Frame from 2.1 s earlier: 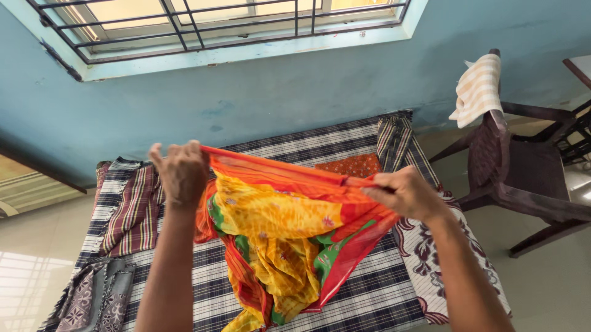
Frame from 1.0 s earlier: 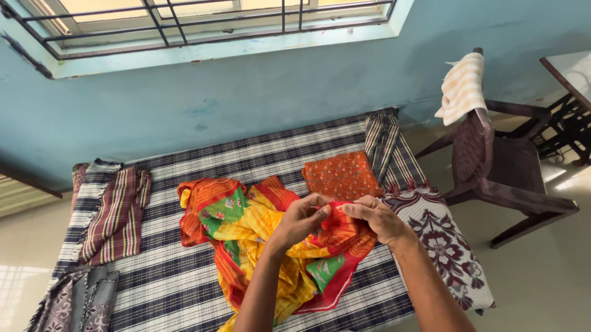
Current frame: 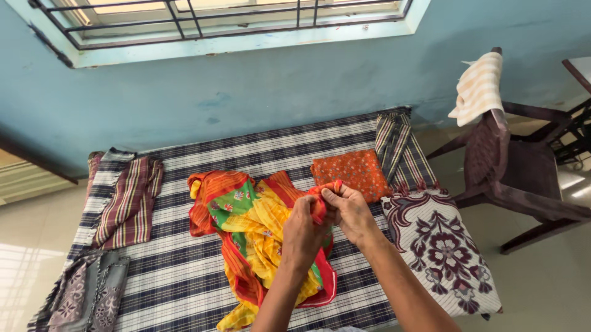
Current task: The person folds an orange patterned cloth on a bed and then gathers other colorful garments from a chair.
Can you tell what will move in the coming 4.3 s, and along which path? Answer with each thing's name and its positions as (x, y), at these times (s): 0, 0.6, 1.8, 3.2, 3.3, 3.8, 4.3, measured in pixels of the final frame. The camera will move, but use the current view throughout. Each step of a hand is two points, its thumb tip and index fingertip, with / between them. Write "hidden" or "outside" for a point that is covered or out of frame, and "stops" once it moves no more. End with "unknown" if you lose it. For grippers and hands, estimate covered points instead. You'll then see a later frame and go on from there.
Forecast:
red, yellow and green saree: (263, 238) (255, 245) (256, 244) (237, 233) (245, 233) (263, 252) (262, 248)
left hand: (330, 216)/(315, 196) (297, 226)/(305, 220) (244, 221)/(247, 218) (67, 280)/(68, 275) (129, 262)/(128, 259) (257, 219)/(258, 220) (256, 235)/(266, 224)
right hand: (327, 189)/(322, 190) (315, 198)/(314, 220) (286, 199)/(287, 199) (348, 151)/(350, 139) (333, 186)/(330, 174) (280, 224)/(272, 219) (282, 216)/(290, 207)

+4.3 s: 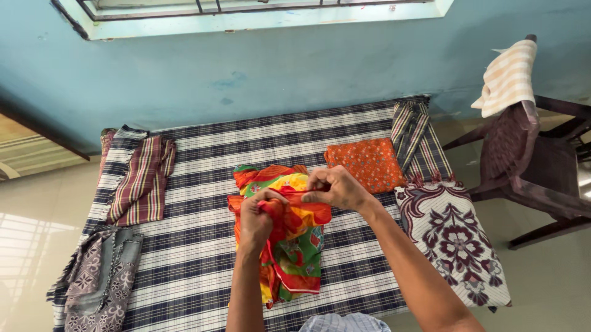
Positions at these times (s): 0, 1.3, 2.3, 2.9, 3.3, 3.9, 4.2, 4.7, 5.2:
red, yellow and green saree: (282, 231) (252, 173) (289, 189) (277, 185) (281, 113) (273, 116) (271, 149) (298, 180) (301, 186)
left hand: (275, 217)/(286, 207) (64, 141)/(66, 144) (308, 157)/(318, 155) (255, 110)/(263, 103) (146, 59)/(158, 65) (46, 93)/(63, 90) (132, 114)/(143, 105) (297, 173)/(311, 170) (292, 159)/(298, 163)
right hand: (303, 199)/(311, 191) (394, 120)/(393, 114) (316, 127)/(316, 133) (306, 180)/(304, 180) (437, 35)/(442, 29) (417, 63)/(419, 63) (375, 96)/(377, 102) (308, 153)/(311, 149) (318, 170)/(317, 166)

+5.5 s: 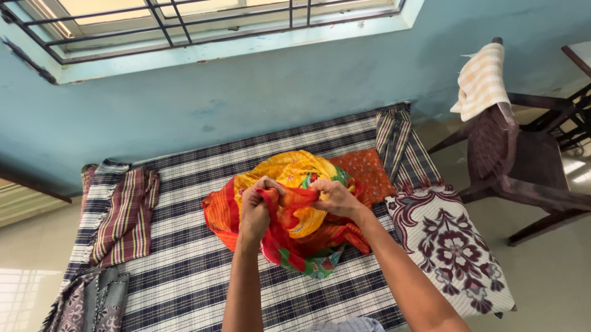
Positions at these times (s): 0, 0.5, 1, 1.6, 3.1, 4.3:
red, yellow and green saree: (291, 217) (291, 215) (282, 207) (295, 179) (308, 207) (300, 222)
left hand: (275, 190)/(281, 194) (278, 192)/(284, 196) (203, 173)/(212, 179) (139, 166)/(134, 159) (267, 134)/(271, 129) (287, 178)/(290, 181)
right hand: (310, 205)/(310, 194) (319, 213)/(325, 196) (360, 231)/(349, 221) (433, 67)/(444, 60) (334, 140)/(337, 137) (297, 189)/(288, 171)

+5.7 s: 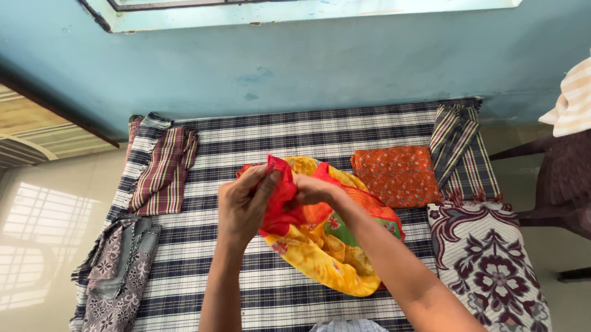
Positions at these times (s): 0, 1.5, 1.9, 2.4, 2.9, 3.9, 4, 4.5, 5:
red, yellow and green saree: (319, 231) (315, 202) (320, 209) (311, 201) (321, 196) (320, 210) stops
left hand: (276, 176)/(278, 170) (217, 134)/(218, 125) (252, 146)/(251, 135) (200, 155)/(199, 142) (239, 173)/(242, 160) (229, 184)/(231, 175) (226, 183)/(228, 174) (218, 185)/(218, 177) (219, 186)/(219, 179)
right hand: (286, 209)/(277, 197) (351, 205)/(335, 200) (294, 166)/(294, 155) (321, 157)/(322, 156) (291, 209)/(289, 204) (323, 176)/(321, 174) (328, 176)/(323, 170) (332, 186)/(334, 185) (303, 215)/(309, 202)

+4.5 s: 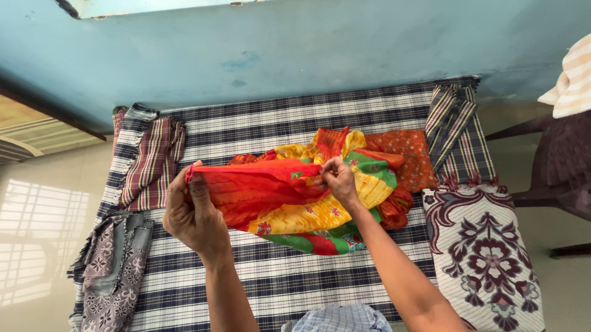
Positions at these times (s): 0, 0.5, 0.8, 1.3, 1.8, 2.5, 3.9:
red, yellow and green saree: (309, 196) (306, 195) (303, 196) (299, 195) (293, 197) (301, 197) (305, 198)
left hand: (198, 176)/(198, 168) (199, 177)/(199, 169) (197, 181)/(197, 173) (170, 184)/(175, 180) (147, 201)/(145, 198) (162, 208)/(164, 209) (218, 271)/(219, 271)
right hand: (324, 172)/(326, 170) (295, 202)/(301, 189) (296, 192)/(299, 185) (308, 180)/(311, 177) (328, 177)/(329, 172) (333, 184)/(330, 181) (301, 220)/(288, 213)

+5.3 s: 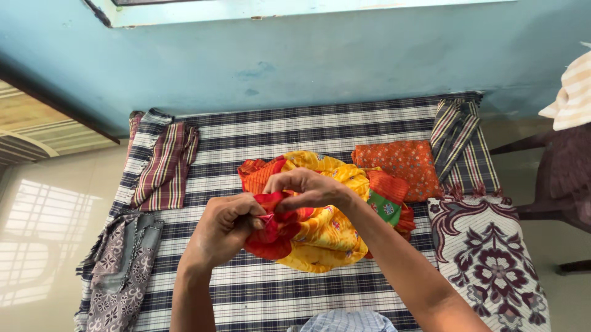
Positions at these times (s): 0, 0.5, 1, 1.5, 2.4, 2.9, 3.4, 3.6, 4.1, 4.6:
red, yellow and green saree: (319, 217) (319, 210) (328, 203) (329, 213) (286, 205) (275, 108) (242, 128) (235, 128) (225, 157) (222, 168)
left hand: (255, 223)/(260, 220) (263, 220)/(267, 217) (270, 216)/(270, 214) (274, 212)/(277, 210) (177, 184)/(186, 178) (80, 57)/(98, 61) (42, 22)/(68, 22) (39, 34)/(63, 35) (21, 106)/(33, 95) (9, 135)/(12, 120)
right hand: (280, 217)/(276, 209) (285, 205)/(281, 194) (294, 216)/(288, 204) (290, 199)/(286, 194) (318, 183)/(311, 180) (473, 23)/(473, 23) (348, 145)/(349, 144) (356, 146)/(358, 145) (317, 181)/(327, 148) (321, 158)/(319, 156)

